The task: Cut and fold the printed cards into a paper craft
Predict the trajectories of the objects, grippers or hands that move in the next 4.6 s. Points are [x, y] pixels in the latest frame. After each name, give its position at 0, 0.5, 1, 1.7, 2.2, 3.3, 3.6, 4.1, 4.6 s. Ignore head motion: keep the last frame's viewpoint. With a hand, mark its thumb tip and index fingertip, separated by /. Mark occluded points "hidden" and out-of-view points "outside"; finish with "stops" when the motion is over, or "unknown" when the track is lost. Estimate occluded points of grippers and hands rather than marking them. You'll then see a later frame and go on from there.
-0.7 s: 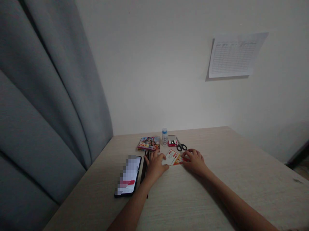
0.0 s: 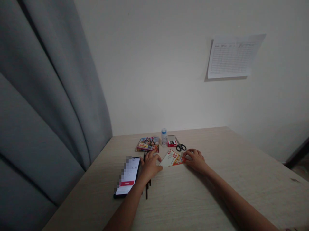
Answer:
left hand: [159, 169]/[160, 163] [157, 169]/[159, 164] [155, 169]/[158, 165] [155, 167]/[159, 164] [164, 169]/[163, 160] [162, 166]/[164, 160] [161, 166]/[166, 158] [162, 156]/[165, 162] [168, 177]/[167, 165]
right hand: [185, 160]/[184, 156] [187, 160]/[184, 157] [190, 159]/[184, 157] [188, 157]/[183, 158] [185, 162]/[183, 156] [186, 161]/[184, 157] [187, 160]/[185, 158] [187, 154]/[187, 162] [185, 172]/[183, 160]

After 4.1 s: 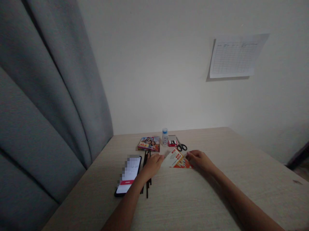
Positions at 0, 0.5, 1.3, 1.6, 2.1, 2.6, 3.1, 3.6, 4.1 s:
printed square paper card: [176, 160] [175, 165] [176, 158] [176, 158] [177, 166] stops
left hand: [163, 156]/[166, 161] [169, 177]/[168, 165] [166, 161]/[167, 162] [166, 159]/[167, 164] [168, 168]/[168, 164] [172, 166]/[171, 161] [168, 167]/[173, 159] [168, 168]/[173, 160] [169, 182]/[172, 165]
right hand: [188, 153]/[188, 162] [186, 172]/[184, 160] [186, 159]/[186, 159] unknown

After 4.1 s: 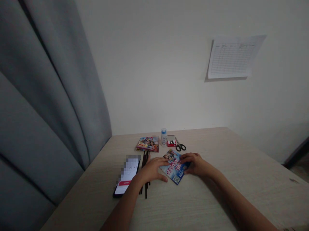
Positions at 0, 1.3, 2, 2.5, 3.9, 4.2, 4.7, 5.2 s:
printed square paper card: [174, 167] [173, 158] [173, 159] stops
left hand: [168, 182]/[171, 165] [164, 161]/[163, 162] [166, 163]/[169, 159] [166, 163]/[169, 159] [168, 162]/[169, 160] stops
right hand: [185, 174]/[180, 164] [183, 160]/[183, 160] [184, 159]/[180, 158] [183, 161]/[180, 160] stops

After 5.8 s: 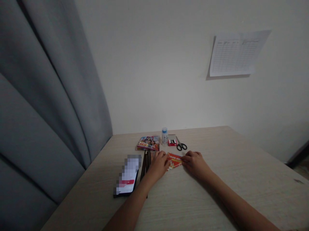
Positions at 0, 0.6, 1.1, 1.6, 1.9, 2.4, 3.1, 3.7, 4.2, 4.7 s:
left hand: [170, 161]/[170, 160] [169, 165]/[170, 157] [169, 163]/[170, 156] [168, 163]/[169, 157] [168, 163]/[169, 157] [168, 162]/[169, 156] [167, 162]/[168, 155] [167, 162]/[168, 153] stops

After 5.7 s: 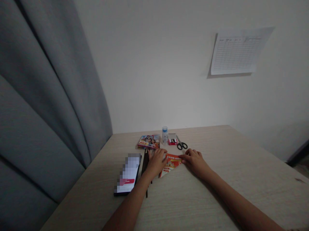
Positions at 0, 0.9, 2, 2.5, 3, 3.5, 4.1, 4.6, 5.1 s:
left hand: [166, 158]/[167, 154] [165, 158]/[167, 156] [165, 157]/[167, 156] [165, 158]/[167, 157] [168, 160]/[168, 154] [169, 163]/[172, 160] [169, 162]/[171, 157] [172, 163]/[172, 155] [171, 162]/[172, 154]

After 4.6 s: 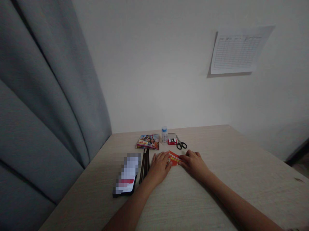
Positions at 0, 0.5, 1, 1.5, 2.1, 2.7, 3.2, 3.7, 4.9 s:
left hand: [171, 163]/[172, 155] [171, 162]/[172, 154] [170, 163]/[171, 155] [171, 163]/[171, 156] [170, 163]/[171, 156] [170, 163]/[171, 156] [174, 164]/[171, 155] [171, 165]/[169, 155] [154, 171]/[156, 161]
right hand: [179, 162]/[179, 157] [179, 162]/[179, 157] [179, 162]/[179, 157] [177, 163]/[181, 157] [188, 162]/[189, 150] [199, 159]/[191, 148] [179, 163]/[179, 157] [179, 163]/[176, 155] [179, 163]/[175, 156]

